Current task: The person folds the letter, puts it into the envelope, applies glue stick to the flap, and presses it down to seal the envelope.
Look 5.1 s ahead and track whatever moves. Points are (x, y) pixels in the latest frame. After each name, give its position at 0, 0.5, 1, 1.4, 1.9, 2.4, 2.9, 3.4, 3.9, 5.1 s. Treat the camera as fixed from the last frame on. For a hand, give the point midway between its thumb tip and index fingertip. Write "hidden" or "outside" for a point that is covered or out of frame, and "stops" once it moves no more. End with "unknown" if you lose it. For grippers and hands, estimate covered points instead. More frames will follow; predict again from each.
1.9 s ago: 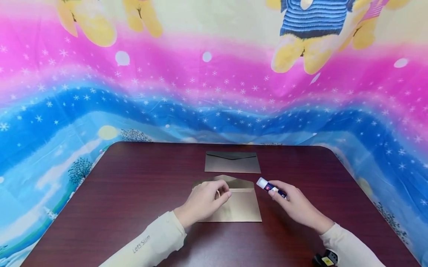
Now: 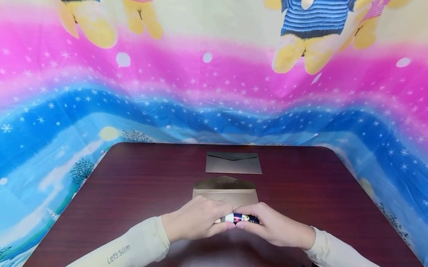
blue and white glue stick: (243, 218) (245, 221) (277, 196) (272, 198) (268, 197) (265, 201) (264, 203) (265, 203) (268, 200) (234, 194)
translucent glue stick cap: (227, 217) (230, 219) (202, 195) (183, 179) (171, 168) (173, 169) (171, 172) stops
left hand: (231, 224) (233, 225) (193, 195) (193, 177) (176, 168) (176, 170) (174, 174) (173, 174) (173, 169) (233, 192)
right hand: (238, 227) (240, 229) (267, 199) (266, 199) (262, 198) (259, 201) (259, 203) (259, 204) (262, 202) (235, 200)

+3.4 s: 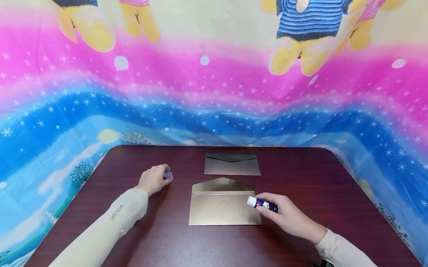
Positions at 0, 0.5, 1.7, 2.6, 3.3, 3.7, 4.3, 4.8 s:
blue and white glue stick: (263, 205) (266, 201) (232, 196) (224, 192) (227, 194) (229, 194) (230, 196) (244, 189)
left hand: (172, 176) (171, 171) (231, 194) (223, 193) (226, 193) (229, 193) (231, 194) (223, 193)
right hand: (257, 205) (260, 203) (233, 201) (236, 201) (239, 202) (242, 203) (238, 197) (249, 189)

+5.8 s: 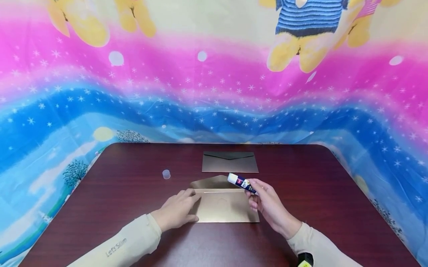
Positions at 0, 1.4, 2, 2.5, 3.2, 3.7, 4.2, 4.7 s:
blue and white glue stick: (243, 184) (214, 187) (215, 187) (220, 186) (231, 187) (235, 187) (239, 186) (243, 184)
right hand: (248, 182) (213, 188) (215, 189) (221, 187) (231, 188) (236, 187) (240, 187) (243, 183)

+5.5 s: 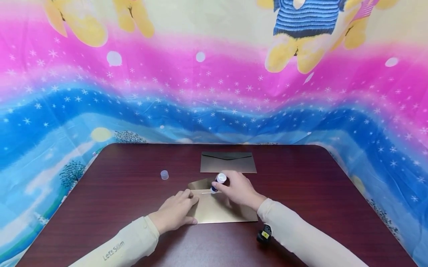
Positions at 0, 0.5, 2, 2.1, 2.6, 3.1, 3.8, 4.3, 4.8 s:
blue and white glue stick: (218, 183) (210, 188) (228, 188) (230, 187) (236, 187) (241, 187) (245, 179) (241, 180) (233, 178)
left hand: (199, 211) (199, 211) (199, 211) (199, 211) (199, 211) (199, 211) (199, 211) (201, 206) (207, 194)
right hand: (217, 185) (210, 189) (229, 187) (231, 188) (237, 187) (241, 187) (247, 177) (245, 178) (237, 180)

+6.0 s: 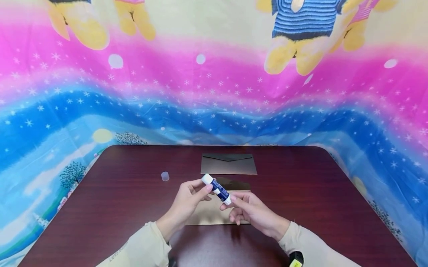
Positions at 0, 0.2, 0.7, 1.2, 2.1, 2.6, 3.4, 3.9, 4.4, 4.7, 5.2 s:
blue and white glue stick: (217, 189) (220, 189) (220, 191) (218, 191) (222, 194) (232, 196) (231, 198) (232, 198) (232, 196) (231, 194) (227, 196)
translucent glue stick cap: (165, 177) (165, 177) (165, 177) (165, 177) (165, 177) (165, 177) (165, 177) (168, 179) (183, 174) (192, 182) (203, 191)
left hand: (216, 184) (218, 185) (217, 188) (217, 188) (218, 192) (184, 170) (169, 179) (172, 180) (187, 175) (196, 183) (207, 194)

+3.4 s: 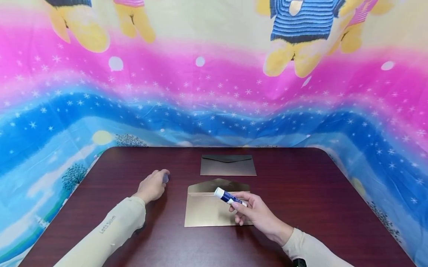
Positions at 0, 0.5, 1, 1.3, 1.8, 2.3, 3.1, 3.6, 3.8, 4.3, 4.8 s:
blue and white glue stick: (230, 199) (232, 199) (231, 197) (231, 195) (226, 197) (223, 203) (224, 209) (223, 208) (224, 207) (225, 211) (228, 208)
translucent glue stick cap: (165, 178) (168, 181) (183, 175) (191, 183) (202, 192) (205, 198) (207, 207) (208, 208) (210, 206) (213, 204) (219, 200)
left hand: (168, 181) (172, 181) (186, 176) (195, 184) (207, 195) (210, 198) (210, 211) (210, 211) (211, 211) (218, 206) (214, 202)
right hand: (231, 201) (233, 202) (233, 200) (232, 198) (228, 201) (225, 204) (224, 212) (223, 213) (224, 214) (223, 216) (225, 212)

